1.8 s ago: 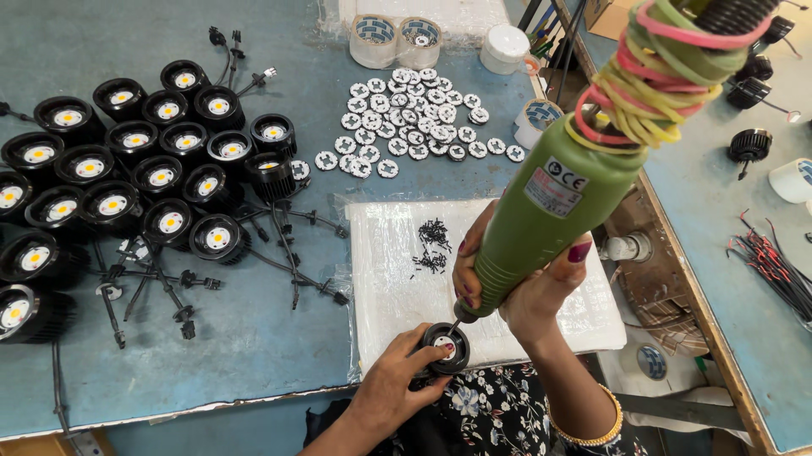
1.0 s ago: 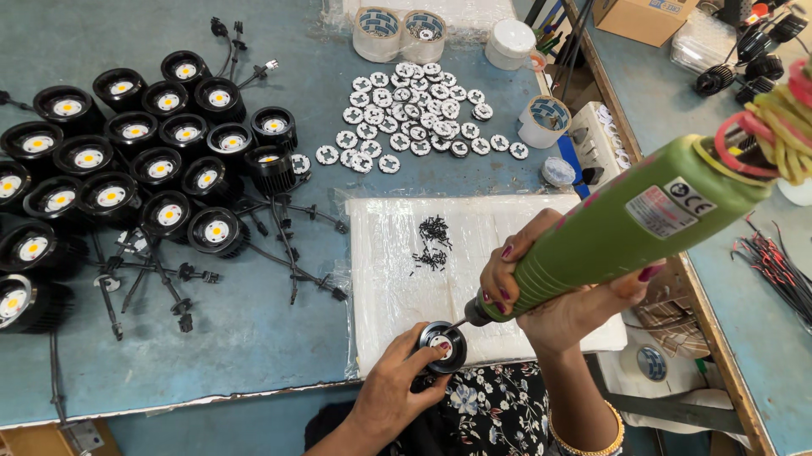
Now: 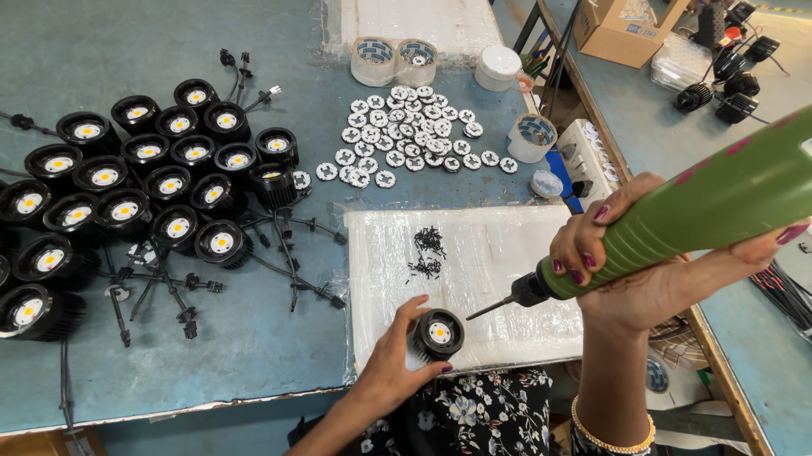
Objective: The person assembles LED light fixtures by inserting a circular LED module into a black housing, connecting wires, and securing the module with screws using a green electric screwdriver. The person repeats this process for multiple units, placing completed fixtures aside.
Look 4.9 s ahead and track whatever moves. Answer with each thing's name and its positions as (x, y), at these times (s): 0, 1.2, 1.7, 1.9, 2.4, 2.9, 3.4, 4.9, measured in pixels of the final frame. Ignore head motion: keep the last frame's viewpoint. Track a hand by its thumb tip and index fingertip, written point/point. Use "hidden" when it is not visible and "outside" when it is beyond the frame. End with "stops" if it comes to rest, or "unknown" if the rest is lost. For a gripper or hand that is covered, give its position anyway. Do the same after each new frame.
green electric screwdriver: (679, 218) (679, 237) (681, 236) (678, 237) (684, 255) (647, 282) (633, 282) (641, 275)
black round LED light fixture: (438, 333) (439, 337) (438, 338) (437, 336) (448, 348) (451, 347) (453, 350) (455, 353)
left hand: (444, 362)/(423, 301) (443, 334)/(438, 310) (451, 341)/(445, 310) (444, 361)/(440, 286) (463, 399)/(455, 316) (452, 388)/(457, 348) (452, 389)/(454, 355) (453, 388)/(456, 356)
right hand: (795, 279)/(609, 244) (799, 287)/(628, 234) (800, 283)/(628, 238) (792, 283)/(617, 246) (788, 295)/(618, 258) (760, 333)/(581, 292) (736, 324)/(568, 302) (730, 336)/(575, 287)

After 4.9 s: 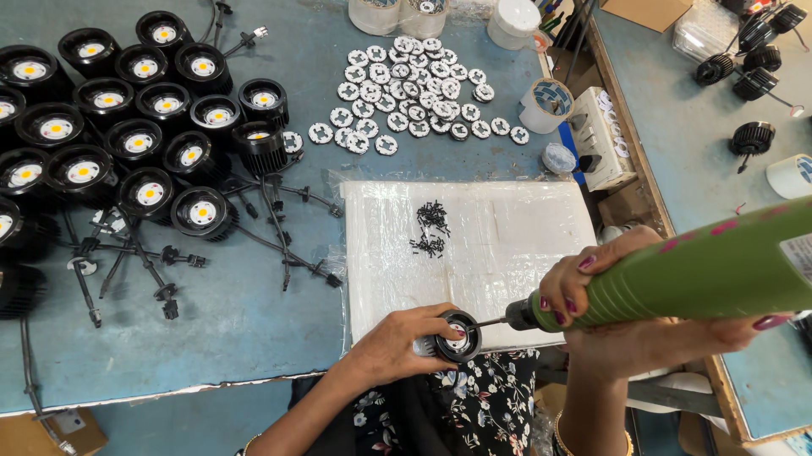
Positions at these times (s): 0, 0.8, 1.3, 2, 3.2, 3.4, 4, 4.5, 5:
green electric screwdriver: (675, 279) (665, 285) (672, 313) (672, 272) (642, 288) (650, 277) (760, 261) (765, 153) (765, 153)
left hand: (452, 372)/(455, 340) (451, 373)/(455, 340) (460, 374)/(461, 325) (472, 364)/(461, 288) (474, 364)/(463, 290) (473, 366)/(462, 294) (472, 370)/(468, 303) (476, 372)/(469, 311) (465, 367)/(447, 284)
right hand: (774, 355)/(596, 283) (675, 297)/(590, 302) (718, 339)/(590, 315) (780, 325)/(597, 269) (718, 364)/(559, 276) (748, 328)/(575, 267) outside/(714, 269) (714, 356)/(703, 323) (546, 250)/(536, 251)

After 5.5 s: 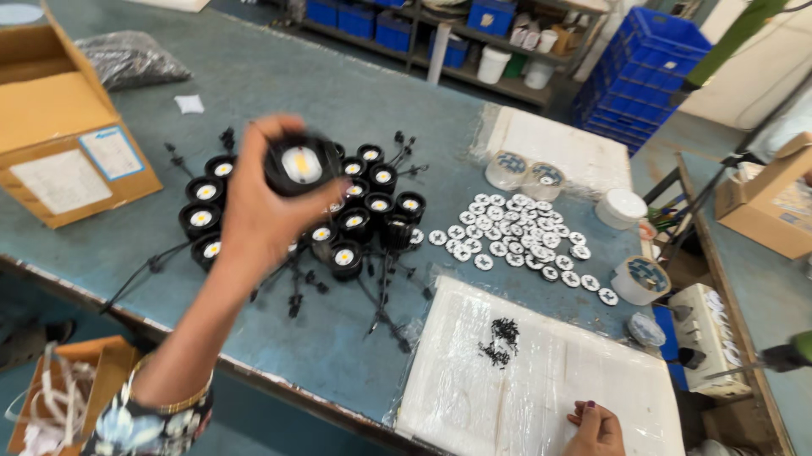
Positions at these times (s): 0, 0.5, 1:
black round LED light fixture: (302, 165) (433, 80) (418, 178)
left hand: (349, 187)/(303, 126) (486, 56)/(442, 20) (431, 199)/(424, 178)
right hand: (598, 392)/(587, 396) (594, 377)/(580, 385) (581, 394)/(568, 398)

